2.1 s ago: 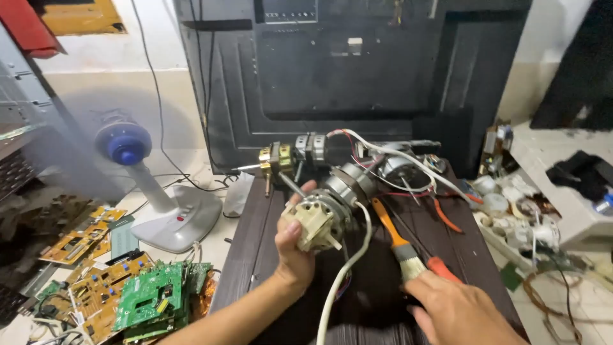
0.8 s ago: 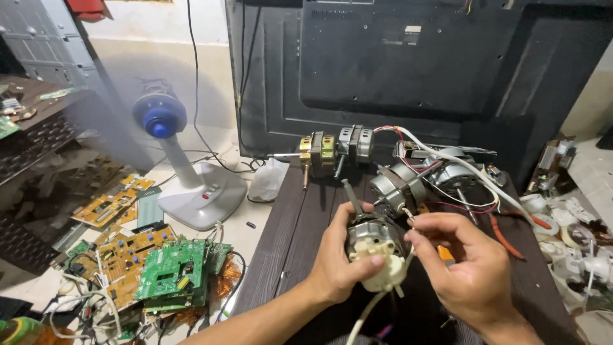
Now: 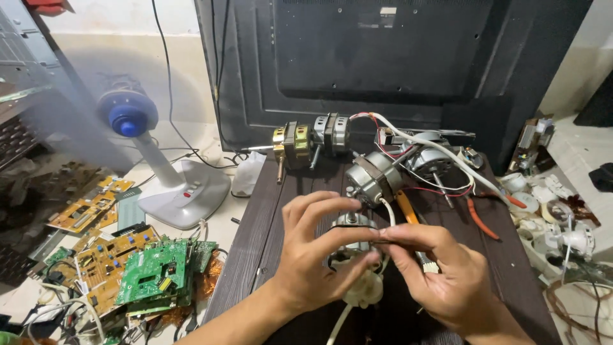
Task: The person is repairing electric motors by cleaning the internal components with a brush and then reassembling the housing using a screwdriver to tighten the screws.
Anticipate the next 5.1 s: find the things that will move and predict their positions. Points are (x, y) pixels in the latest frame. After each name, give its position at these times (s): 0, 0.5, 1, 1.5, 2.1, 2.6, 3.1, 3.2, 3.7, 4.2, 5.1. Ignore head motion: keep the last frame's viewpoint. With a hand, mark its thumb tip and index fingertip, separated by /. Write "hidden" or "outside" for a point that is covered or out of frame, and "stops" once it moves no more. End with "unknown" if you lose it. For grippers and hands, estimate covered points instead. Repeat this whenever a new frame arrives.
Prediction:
fan motor with white plastic gearbox: (356, 255) (364, 263) (367, 264) (368, 261) (363, 256) (361, 255) (361, 253) (359, 254) (357, 257) (354, 261) (355, 267)
left hand: (378, 252)/(373, 234) (369, 249)/(371, 240) (367, 247)/(374, 240) (360, 238)/(362, 230) (339, 209)/(341, 206) (340, 212)/(340, 207) (338, 215)/(340, 205) (342, 213)/(342, 205) (335, 208)/(343, 206) (332, 208)/(340, 207) (337, 212)/(346, 211)
right hand: (390, 251)/(396, 229) (389, 257)/(389, 233) (398, 250)/(386, 232) (397, 257)/(398, 250) (384, 258)/(386, 252) (379, 258)/(378, 249) (382, 249)/(376, 233) (379, 250)/(375, 234) (377, 258)/(376, 242) (370, 261)/(367, 242) (372, 264)/(370, 247)

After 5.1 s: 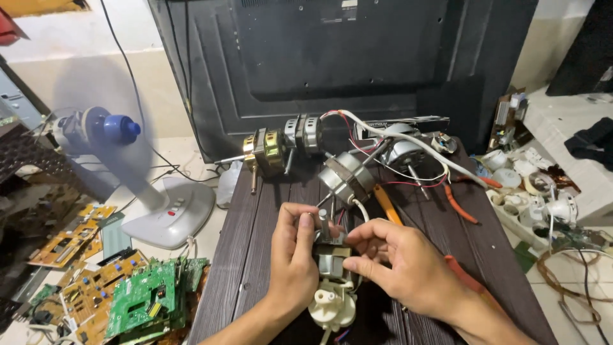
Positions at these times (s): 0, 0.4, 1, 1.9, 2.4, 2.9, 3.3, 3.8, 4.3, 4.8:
fan motor with white plastic gearbox: (332, 271) (326, 268) (305, 284) (305, 273) stops
left hand: (309, 218)/(319, 216) (304, 208)/(311, 203) (322, 209)/(329, 210) (328, 275)/(329, 250) (306, 283)/(316, 229) (306, 283)/(316, 238) (306, 285)/(316, 238) (308, 285)/(314, 244) stops
right hand: (350, 266)/(347, 249) (344, 261)/(342, 240) (321, 285)/(332, 275) (353, 276)/(349, 267) (344, 279)/(338, 270) (342, 280)/(337, 272) (340, 280)/(338, 273) (343, 281)/(339, 273) (341, 285)/(341, 276) (346, 282)/(342, 276)

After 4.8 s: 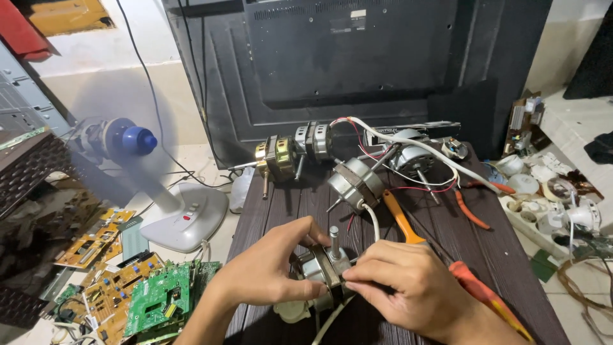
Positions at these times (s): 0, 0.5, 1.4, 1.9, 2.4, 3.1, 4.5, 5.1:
left hand: (318, 288)/(323, 248) (318, 290)/(322, 250) (318, 288)/(322, 249) (317, 288)/(322, 247) (318, 289)/(324, 248) (318, 289)/(324, 247) (318, 283)/(331, 247) (331, 286)/(338, 238)
right hand: (354, 284)/(351, 278) (352, 284)/(346, 281) (351, 282)/(347, 279) (351, 283)/(345, 278) (350, 283)/(346, 276) (352, 280)/(346, 274) (351, 272)/(349, 272) (352, 272)/(351, 258)

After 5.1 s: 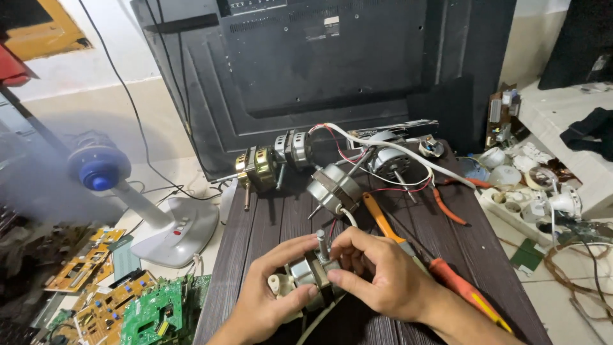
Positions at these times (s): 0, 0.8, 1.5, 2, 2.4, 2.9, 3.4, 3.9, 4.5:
right hand: (336, 277)/(334, 263) (338, 268)/(337, 255) (342, 273)/(333, 247) (343, 280)/(333, 247) (335, 266)/(335, 243) (344, 277)/(334, 245) (346, 280)/(332, 243) (335, 256)/(333, 237) (336, 258)/(333, 234)

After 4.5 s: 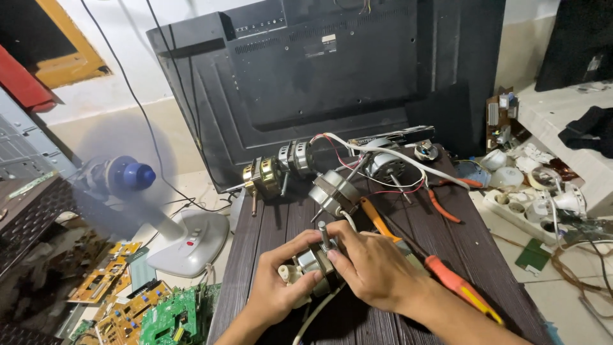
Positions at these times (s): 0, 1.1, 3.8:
fan motor with white plastic gearbox: (312, 265) (312, 263) (283, 251)
left hand: (320, 279)/(323, 239) (317, 278)/(319, 239) (270, 237)/(265, 222)
right hand: (333, 253)/(330, 232) (346, 275)/(339, 247) (465, 286)/(454, 284)

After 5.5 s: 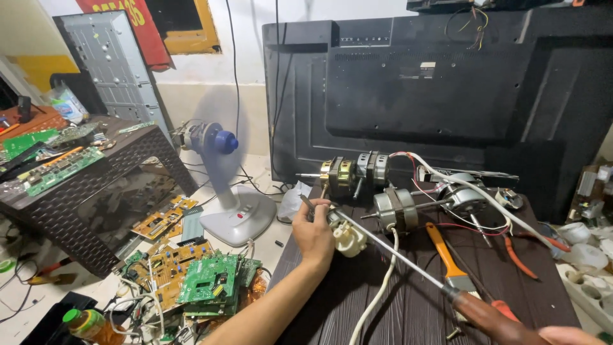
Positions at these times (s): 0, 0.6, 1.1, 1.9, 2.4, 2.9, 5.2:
long screwdriver with brown wooden handle: (436, 284) (448, 266) (449, 270) (441, 302) (440, 315) (437, 333) hidden
left hand: (323, 207)/(330, 206) (321, 206)/(328, 204) (326, 206)/(331, 204) (332, 209)/(338, 207) (340, 207)/(341, 214) (342, 213)/(341, 221) (333, 219)/(339, 208)
right hand: (486, 331)/(460, 301) (550, 289)/(510, 295) (510, 324)/(479, 288) (494, 312)/(478, 313) (469, 331)/(489, 310) (497, 315)/(480, 318) outside

